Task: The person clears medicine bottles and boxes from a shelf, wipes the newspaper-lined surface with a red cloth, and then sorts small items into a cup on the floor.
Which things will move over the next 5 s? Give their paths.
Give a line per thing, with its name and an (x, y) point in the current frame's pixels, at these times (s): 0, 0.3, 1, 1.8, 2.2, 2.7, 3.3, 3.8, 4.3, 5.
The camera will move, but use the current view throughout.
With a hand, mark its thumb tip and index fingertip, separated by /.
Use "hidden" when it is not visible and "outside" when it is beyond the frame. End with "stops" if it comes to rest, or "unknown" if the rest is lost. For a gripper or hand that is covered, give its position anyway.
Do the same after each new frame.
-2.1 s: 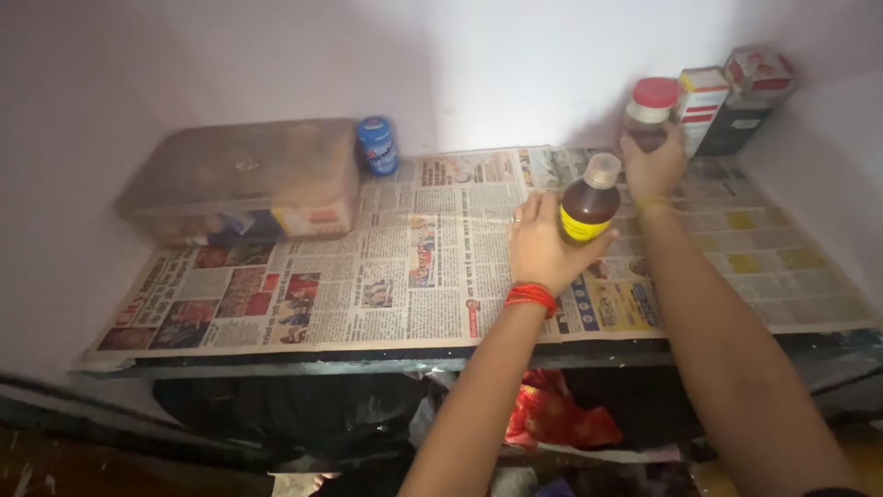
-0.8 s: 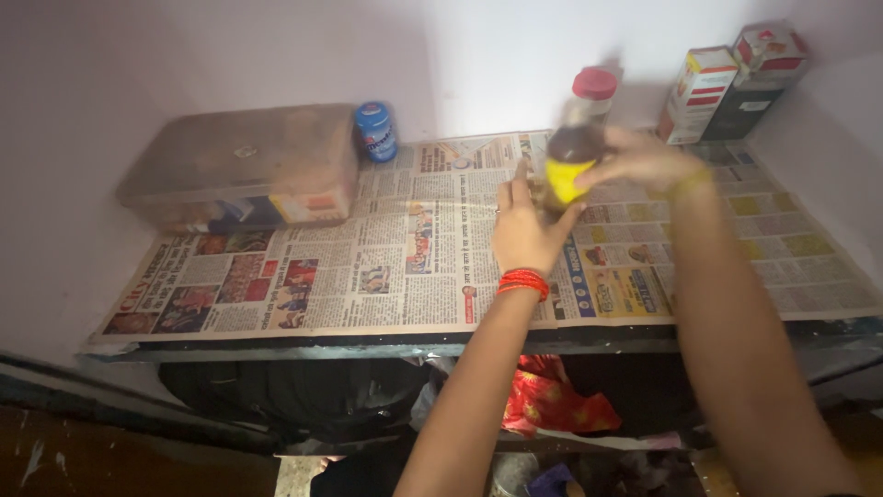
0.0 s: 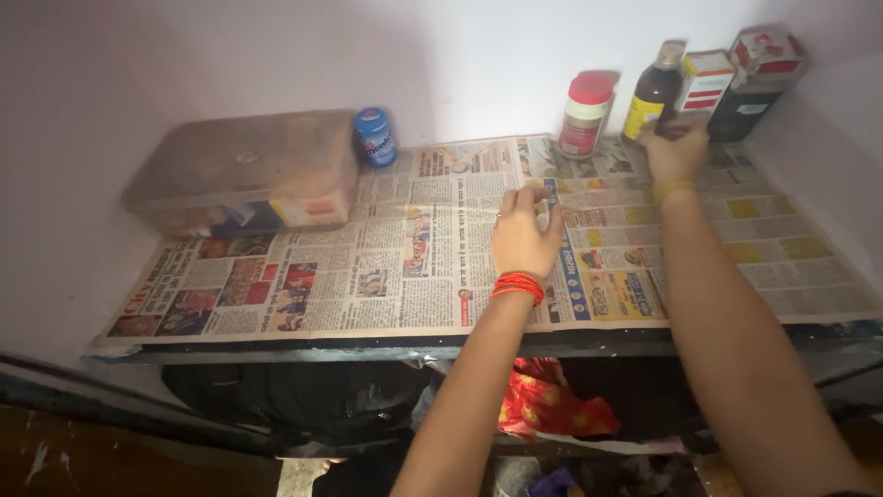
brown syrup bottle with yellow label: (653, 97) (657, 87) (657, 87) (657, 87) (657, 87) (701, 84) (693, 97) (692, 90) (687, 95) (687, 95)
white and orange medicine carton: (701, 88) (701, 88) (704, 81) (632, 120) (631, 118) (656, 96) stops
right hand: (641, 132)/(671, 119) (678, 121)/(719, 84) (680, 118)/(721, 78) (629, 118)/(666, 102) (621, 132)/(667, 102) (628, 127)/(653, 127) (606, 155)/(623, 125) (687, 116)/(726, 99) (711, 115)/(731, 102) (725, 103)/(736, 103)

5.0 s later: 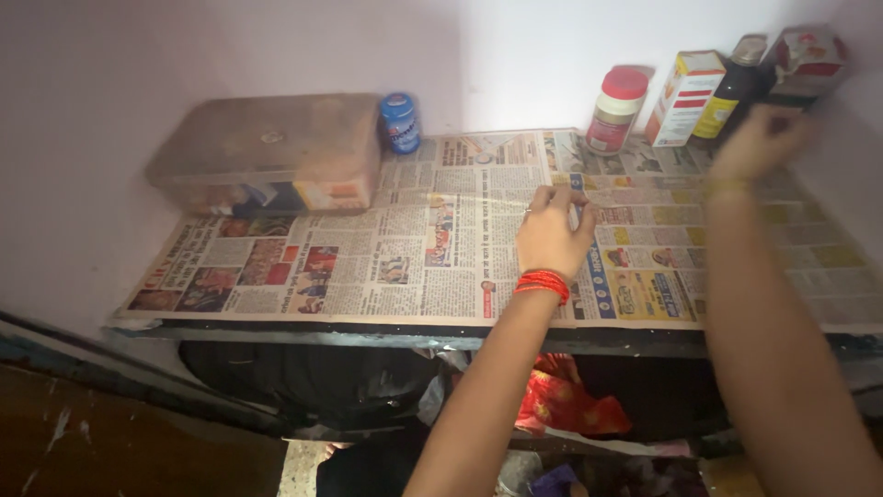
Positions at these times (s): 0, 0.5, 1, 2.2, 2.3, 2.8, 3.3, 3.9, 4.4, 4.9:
jar with red lid: (615, 110) (630, 113) (648, 110) (623, 319) stops
small red carton: hidden hidden hidden hidden hidden (480, 415) (487, 421) (499, 431) hidden hidden
red cloth with yellow print: (567, 400) (567, 400) (567, 400) (567, 400) (567, 400) (567, 400) (567, 400) (567, 400) (503, 429) (527, 415)
left hand: (591, 209)/(583, 203) (593, 211)/(586, 208) (591, 210)/(586, 208) (467, 411)/(463, 391) (462, 420)/(454, 398) (457, 479)/(452, 464) (436, 464)/(432, 447) (502, 450)/(488, 413) (527, 450)/(519, 437) (521, 467)/(516, 439)
right hand: (763, 106)/(775, 107) (604, 151)/(607, 130) (616, 157)/(628, 134) (510, 452)/(510, 444) (489, 462)/(490, 453) (474, 444)/(466, 417) (476, 434)/(466, 410) (530, 411)/(556, 378) (522, 451)/(542, 409) (559, 413)/(564, 389)

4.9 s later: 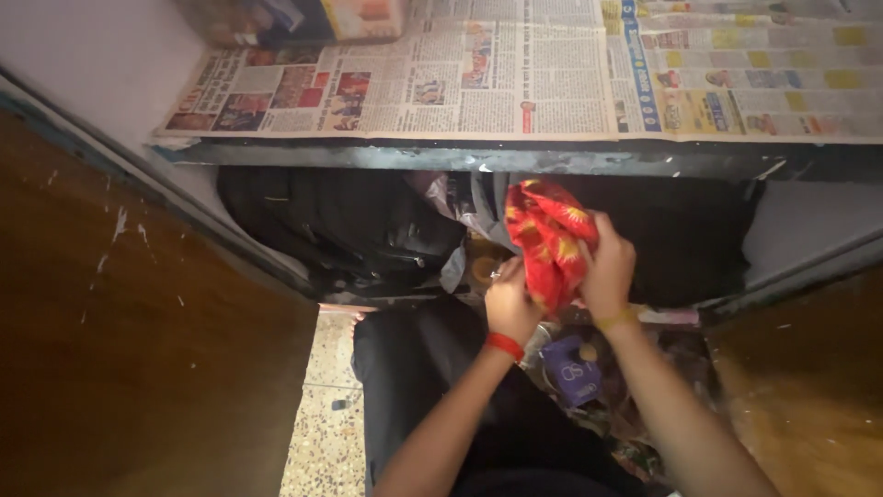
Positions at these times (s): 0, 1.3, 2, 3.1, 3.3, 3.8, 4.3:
small red carton: hidden (570, 268) (571, 228) outside outside outside outside
red cloth with yellow print: (550, 242) (588, 228) (618, 218) (614, 234) stops
left hand: (546, 287)/(541, 263) (556, 281)/(562, 245) (584, 256)/(556, 218) (605, 64)/(586, 12) (604, 62)/(591, 25) (602, 64)/(590, 29) (601, 72)/(590, 36)
right hand: (581, 236)/(586, 213) (600, 224)/(615, 208) (574, 285)/(585, 218) outside outside outside (614, 1)/outside

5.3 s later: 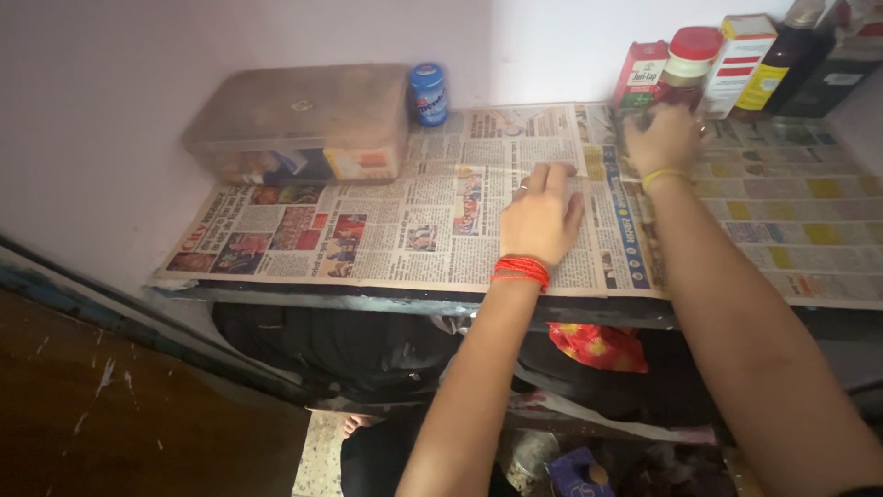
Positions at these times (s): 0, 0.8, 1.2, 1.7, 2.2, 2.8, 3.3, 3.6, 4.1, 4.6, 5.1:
red cloth with yellow print: (600, 347) (600, 347) (600, 347) (600, 347) (600, 347) (595, 336) (485, 403) (492, 394) (548, 457) (648, 309) (543, 219)
pale blue tin with black lid: hidden (518, 359) (512, 366) (514, 365) (480, 384) (474, 412) (458, 401) (446, 392) (435, 379) (401, 353) (317, 317)
left hand: (578, 197)/(571, 172) (458, 362)/(450, 349) (423, 392)/(416, 378) (436, 393)/(428, 379) (461, 397)/(446, 373) (506, 436)/(453, 358) (495, 392)/(442, 327) (490, 388)/(439, 331) (481, 389)/(501, 355) (465, 348)/(381, 284) (431, 282)/(274, 200)
right hand: (627, 119)/(645, 117) (497, 407)/(498, 398) (529, 369)/(518, 348) (520, 364)/(526, 354) (500, 389)/(510, 386) (542, 325)/(566, 296) (482, 400)/(473, 365) (497, 378)/(492, 346) (538, 381)/(508, 373) (731, 283)/(680, 233) (468, 179)/(484, 167)

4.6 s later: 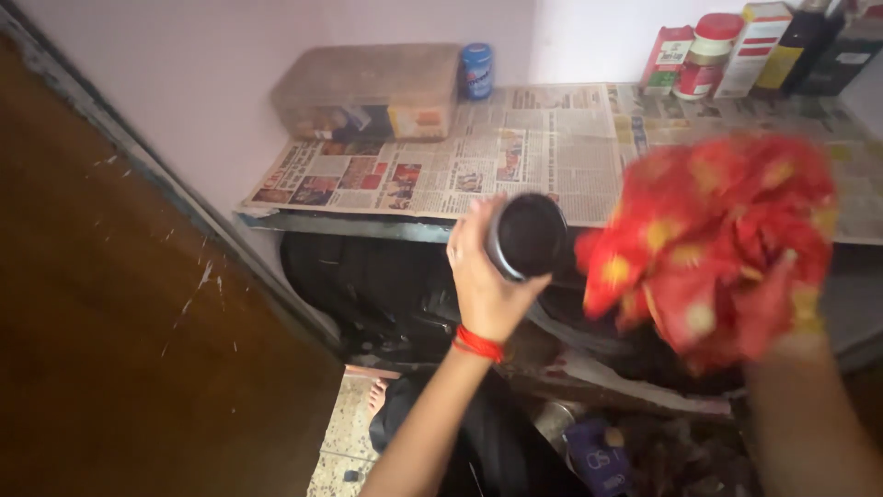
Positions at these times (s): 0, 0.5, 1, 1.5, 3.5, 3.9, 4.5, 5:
red cloth with yellow print: (717, 242) (611, 169) (635, 171) stops
pale blue tin with black lid: (526, 237) (493, 173) (496, 126) (583, 59) (524, 121) stops
left hand: (547, 274)/(489, 201) (537, 196)/(411, 120) (534, 147)/(434, 101) (529, 139)/(508, 94) (509, 193)/(497, 167) (483, 302)/(478, 286) (485, 344)/(481, 339) (486, 351)/(484, 344)
right hand: (805, 199)/(752, 168) (549, 133)/(560, 127) (513, 180)/(503, 93) (550, 84)/(589, 48) unknown

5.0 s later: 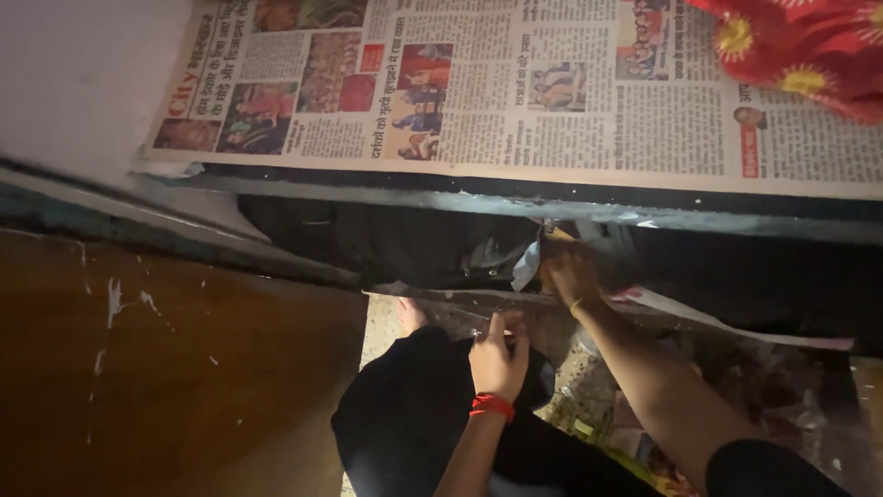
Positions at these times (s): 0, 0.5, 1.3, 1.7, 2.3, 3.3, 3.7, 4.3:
red cloth with yellow print: (803, 55) (803, 55) (803, 55) (803, 55) (803, 55) (803, 55) outside (765, 220)
small bottle with orange cap: (550, 272) (564, 269) (569, 372) (569, 372) (569, 372) (569, 372) hidden hidden
white and blue pouch: hidden hidden hidden hidden (591, 279) (526, 333) (575, 350) (608, 150)
left hand: (519, 326)/(516, 316) (517, 303)/(512, 286) (516, 302)/(510, 290) (508, 302)/(501, 292) (574, 302)/(571, 290) (526, 313)/(524, 307) (557, 328)/(573, 312) (640, 206)/(634, 136)
right hand: (554, 268)/(556, 264) (559, 282)/(566, 275) (532, 288)/(549, 282) (519, 251)/(546, 245) (640, 293)/(634, 286) (563, 334)/(558, 327) (867, 16)/outside (834, 408)/outside

